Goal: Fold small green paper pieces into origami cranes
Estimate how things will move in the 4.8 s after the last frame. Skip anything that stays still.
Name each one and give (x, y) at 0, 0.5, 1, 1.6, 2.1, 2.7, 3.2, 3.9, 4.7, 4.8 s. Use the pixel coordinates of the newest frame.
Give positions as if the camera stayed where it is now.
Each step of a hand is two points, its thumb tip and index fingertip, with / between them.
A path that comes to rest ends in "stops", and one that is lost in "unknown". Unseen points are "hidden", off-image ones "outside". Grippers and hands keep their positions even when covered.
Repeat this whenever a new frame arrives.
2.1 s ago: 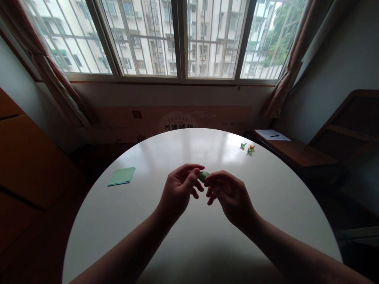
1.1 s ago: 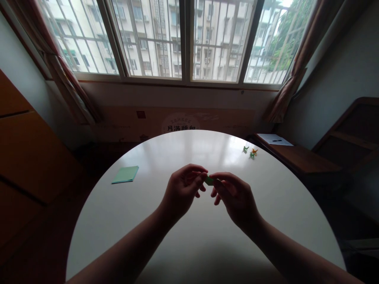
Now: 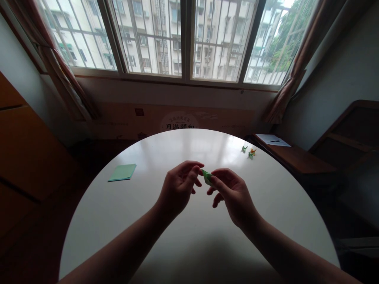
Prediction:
left hand: (201, 169)/(204, 169) (205, 179)/(205, 169) (201, 175)/(201, 172) (207, 173)/(208, 177) (201, 170)/(203, 174) (206, 173)/(207, 177) (205, 173)/(206, 176) (207, 175)/(208, 179) (208, 173)/(206, 179) (210, 176)/(208, 181)
right hand: (211, 179)/(211, 177) (207, 185)/(209, 177) (206, 186)/(207, 180) (207, 185)/(208, 179) (207, 185)/(207, 178) (208, 184)/(210, 177) (209, 183)/(210, 173) (209, 181)/(206, 181) (209, 180)/(206, 184) (209, 180)/(207, 185)

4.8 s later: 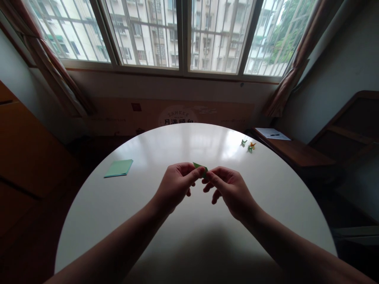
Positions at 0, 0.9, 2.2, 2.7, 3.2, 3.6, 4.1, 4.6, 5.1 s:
green diamond-shaped folded paper: (201, 170) (204, 189) (203, 183) (205, 189) (207, 185) (205, 179) (206, 175) (215, 167) (201, 188)
left hand: (207, 170)/(205, 175) (208, 186)/(202, 193) (203, 177)/(204, 181) (208, 182)/(206, 185) (207, 181)/(205, 185) (204, 176)/(203, 179) (204, 177)/(203, 181) (208, 184)/(207, 188) (206, 175)/(204, 181)
right hand: (206, 174)/(204, 180) (206, 174)/(205, 177) (205, 174)/(204, 178) (206, 179)/(206, 181) (210, 174)/(209, 176) (207, 173)/(207, 176) (205, 176)/(204, 178) (213, 166)/(212, 170) (198, 186)/(201, 191)

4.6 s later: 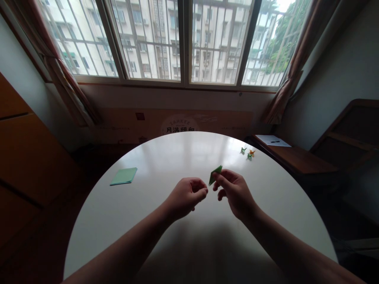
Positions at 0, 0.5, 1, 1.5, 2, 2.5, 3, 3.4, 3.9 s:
green diamond-shaped folded paper: (215, 175) (203, 195) (205, 190) (202, 182) (202, 183) (203, 182) (204, 182) stops
left hand: (209, 192)/(208, 195) (207, 183)/(205, 189) (208, 182)/(206, 186) (206, 181)/(204, 188) (203, 179)/(202, 181) (205, 178)/(205, 180) (202, 177)/(204, 179) (205, 180)/(205, 181) (207, 183)/(206, 186)
right hand: (213, 174)/(212, 178) (200, 193)/(203, 198) (205, 185)/(206, 189) (202, 185)/(202, 188) (203, 189)/(201, 185) (203, 182)/(203, 184) stops

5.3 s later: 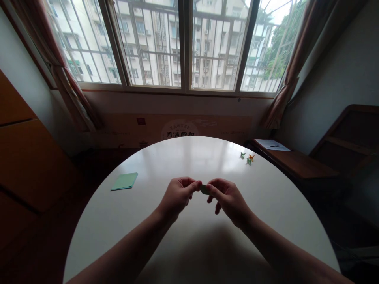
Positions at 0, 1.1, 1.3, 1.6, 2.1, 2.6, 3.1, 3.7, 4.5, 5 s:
green diamond-shaped folded paper: (204, 189) (203, 189) (197, 185) (198, 190) (202, 189) (207, 179) (208, 181) (211, 181) stops
left hand: (203, 181)/(200, 190) (203, 187)/(204, 191) (199, 183)/(198, 188) (202, 187)/(198, 192) (204, 186)/(201, 192) (207, 184)/(206, 184) (207, 184)/(206, 188) (206, 183)/(206, 181) (206, 184)/(208, 185) (206, 185)/(211, 184)

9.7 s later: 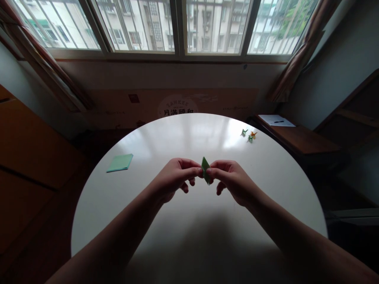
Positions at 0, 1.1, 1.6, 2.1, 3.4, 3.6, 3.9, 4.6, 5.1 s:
green diamond-shaped folded paper: (205, 170) (208, 170) (206, 173) (207, 167) (202, 169) (205, 166) (203, 166) (198, 166) (199, 168)
left hand: (206, 174)/(205, 173) (206, 169)/(203, 173) (205, 170)/(204, 174) (206, 172)/(205, 176) (202, 166)/(201, 170) (205, 169)/(205, 172) (205, 172)/(202, 176) (202, 166)/(200, 170) (202, 169)/(201, 172)
right hand: (206, 172)/(205, 177) (207, 170)/(205, 174) (205, 174)/(203, 178) (206, 168)/(204, 171) (202, 170)/(201, 173) (205, 168)/(205, 172) (204, 168)/(202, 171) (206, 166)/(201, 168) (203, 170)/(201, 167)

